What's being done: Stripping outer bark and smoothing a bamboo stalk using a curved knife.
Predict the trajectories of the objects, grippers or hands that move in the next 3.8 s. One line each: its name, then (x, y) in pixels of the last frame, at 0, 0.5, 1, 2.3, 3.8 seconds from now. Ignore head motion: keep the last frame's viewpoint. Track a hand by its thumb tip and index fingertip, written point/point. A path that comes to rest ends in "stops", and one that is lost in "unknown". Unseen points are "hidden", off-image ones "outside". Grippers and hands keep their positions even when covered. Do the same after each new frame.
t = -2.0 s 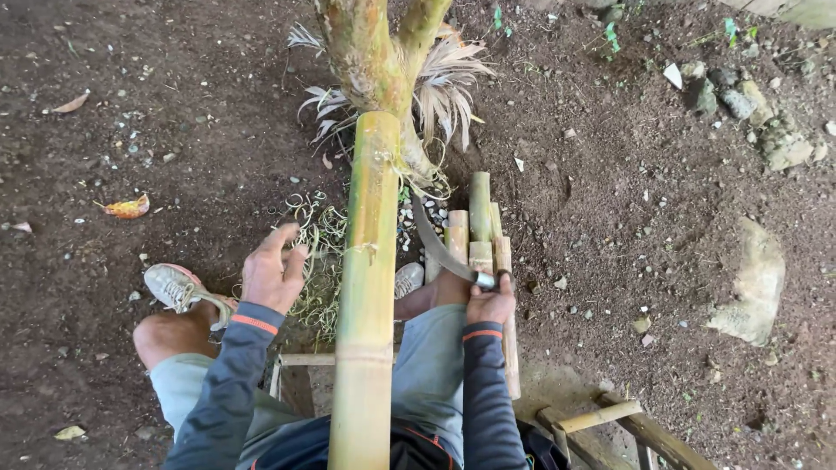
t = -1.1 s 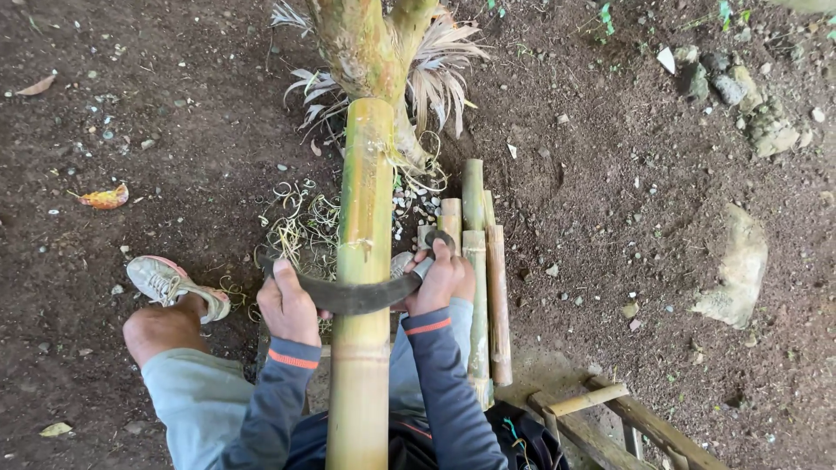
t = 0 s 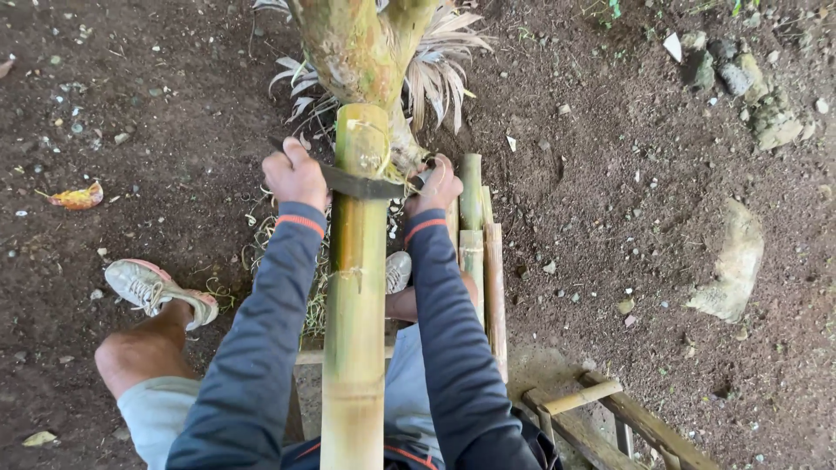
curved knife: (367, 188) (362, 199) (364, 180) (368, 202) (364, 229)
left hand: (289, 136)/(301, 159) (281, 161)/(293, 180) (282, 137)/(288, 155) (284, 158)/(295, 175) (281, 198)/(288, 212)

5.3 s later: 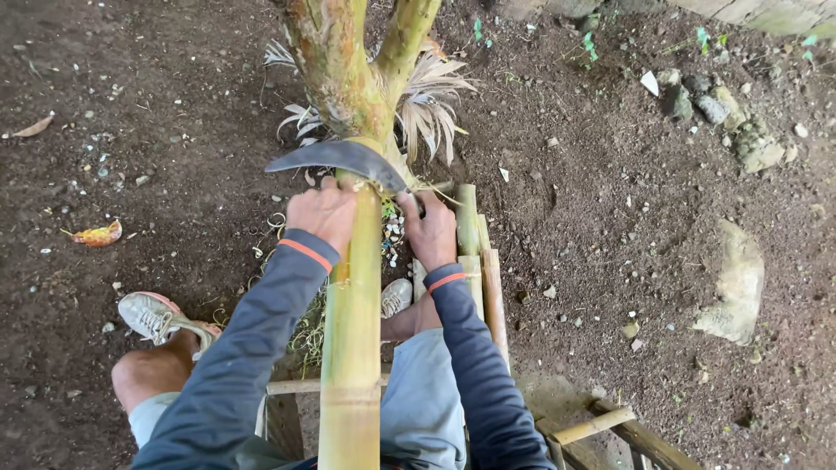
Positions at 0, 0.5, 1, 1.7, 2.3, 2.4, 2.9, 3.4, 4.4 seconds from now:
curved knife: (366, 162) (369, 202) (362, 274) (366, 281) (370, 296) (369, 281) (372, 193) (372, 267) (375, 254)
bunch of curly bamboo shavings: (355, 187) (290, 124) hidden hidden hidden hidden hidden hidden hidden
left hand: (342, 204)/(338, 188) (279, 146)/(272, 132) (282, 233)/(301, 267) (293, 253)/(307, 267) (291, 275)/(312, 298) (293, 259)/(314, 283) (298, 166)/(313, 186) (294, 243)/(314, 266) (301, 225)/(317, 249)
right hand: (402, 195)/(413, 197) (410, 237)/(414, 231) (414, 285)/(411, 267) (449, 239)/(435, 237) (433, 241)/(434, 234) (434, 230)/(433, 229) (432, 152)/(435, 156) (430, 215)/(432, 217) (434, 209)/(435, 212)

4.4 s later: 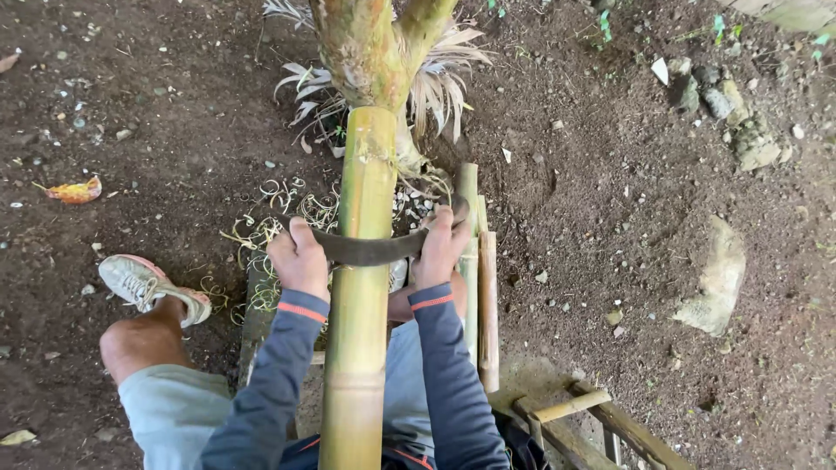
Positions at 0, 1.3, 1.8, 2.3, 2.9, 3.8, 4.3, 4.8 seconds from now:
curved knife: (379, 251) (361, 302) (364, 304) (364, 300) (358, 303) (365, 259) (376, 170) (361, 322)
long thick bamboo stalk: (361, 289) (361, 289) (361, 289) (353, 319) (356, 322) (357, 291) stops
left hand: (300, 216)/(316, 241) (276, 277)/(292, 306) (283, 292)/(294, 296) (373, 379)/(358, 347) (356, 354)/(336, 316) (291, 219)/(302, 247) (301, 121)/(300, 144) (281, 282)/(301, 308)
right hand: (445, 206)/(445, 209) (430, 245)/(426, 243) (441, 247)/(431, 250) (434, 259)/(424, 260) (427, 252)/(423, 257) (429, 217)/(426, 219) (431, 152)/(427, 159) (430, 264)/(422, 269)

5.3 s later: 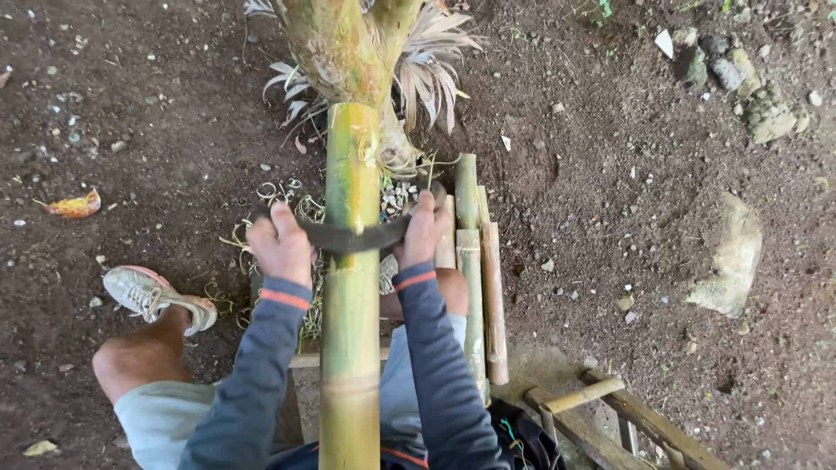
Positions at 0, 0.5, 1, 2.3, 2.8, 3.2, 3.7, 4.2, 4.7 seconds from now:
curved knife: (363, 240) (367, 174) (360, 294) (362, 296) (366, 257) (371, 192) (370, 182) (360, 308) (373, 189)
left hand: (280, 204)/(295, 229) (283, 134)/(292, 154) (279, 262)/(297, 294) (275, 268)/(292, 294) (278, 230)/(296, 254) (286, 157)/(300, 179) (285, 150)/(292, 169) (273, 287)/(288, 313) (292, 159)/(298, 174)
right hand: (427, 192)/(424, 197) (428, 142)/(428, 151) (427, 236)/(420, 243) (431, 239)/(425, 239) (428, 200)/(427, 205) (434, 149)/(435, 152) (434, 144)/(435, 150) (422, 244)/(420, 241) (440, 143)/(438, 144)

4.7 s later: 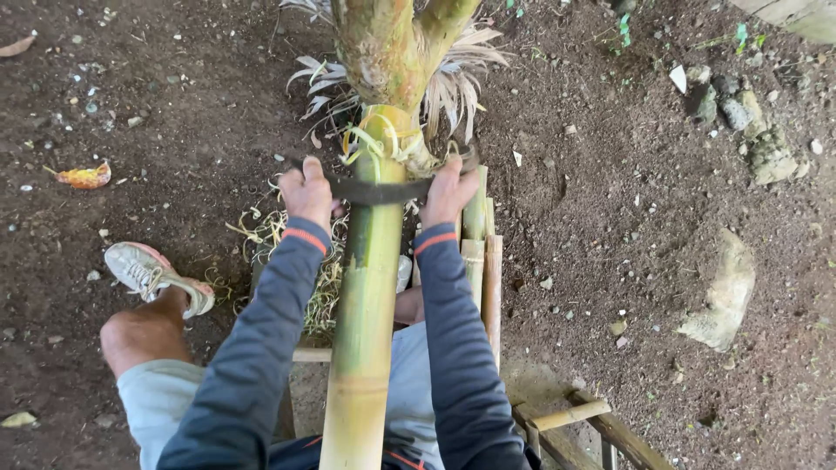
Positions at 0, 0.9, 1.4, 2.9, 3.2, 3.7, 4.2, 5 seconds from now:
curved knife: (387, 193) (372, 301) (374, 267) (378, 266) (386, 209) (387, 177) (374, 298) (388, 167)
left hand: (311, 157)/(313, 172) (286, 275)/(296, 294) (290, 239)/(300, 257) (297, 245)/(297, 260) (308, 187)/(304, 198) (308, 147)/(307, 159) (298, 281)/(312, 299) (318, 152)/(318, 164)
right hand: (457, 156)/(454, 157) (438, 247)/(437, 240) (438, 210)/(439, 206) (436, 211)/(441, 211) (449, 158)/(451, 159) (448, 138)/(454, 143) (431, 240)/(436, 235) (448, 109)/(458, 113)

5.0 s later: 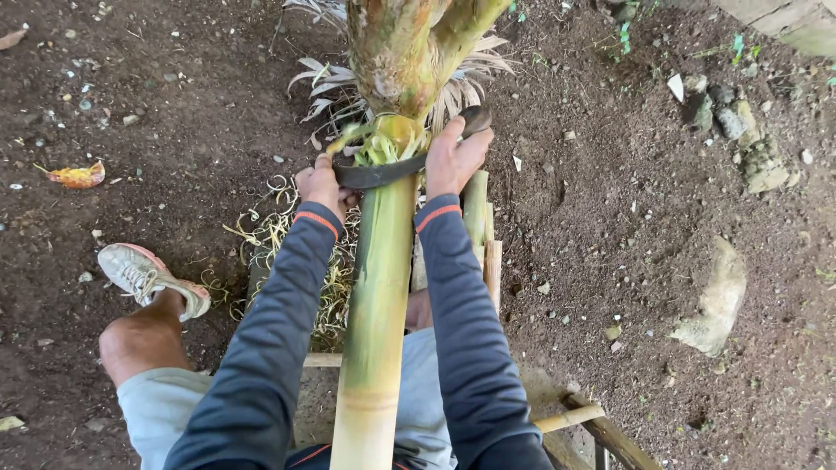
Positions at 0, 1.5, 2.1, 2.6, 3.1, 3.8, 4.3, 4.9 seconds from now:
curved knife: (396, 171) (392, 178) (382, 291) (390, 214) (397, 163) (381, 280) (371, 285) (377, 304)
long thick bamboo stalk: (379, 292) (379, 292) (379, 292) (379, 292) (379, 292) (362, 309) (357, 308) (352, 295)
left hand: (323, 152)/(322, 165) (318, 162)/(317, 175) (299, 273)/(298, 287) (312, 196)/(313, 210) (319, 148)/(316, 161) (352, 377)/(389, 376) (378, 378)/(375, 363) (309, 265)/(317, 303)
right hand: (462, 116)/(470, 120) (451, 127)/(459, 133) (442, 233)/(446, 226) (453, 161)/(458, 160) (459, 110)/(465, 116) (450, 244)/(445, 247) (438, 247)/(438, 252) (447, 253)/(441, 253)

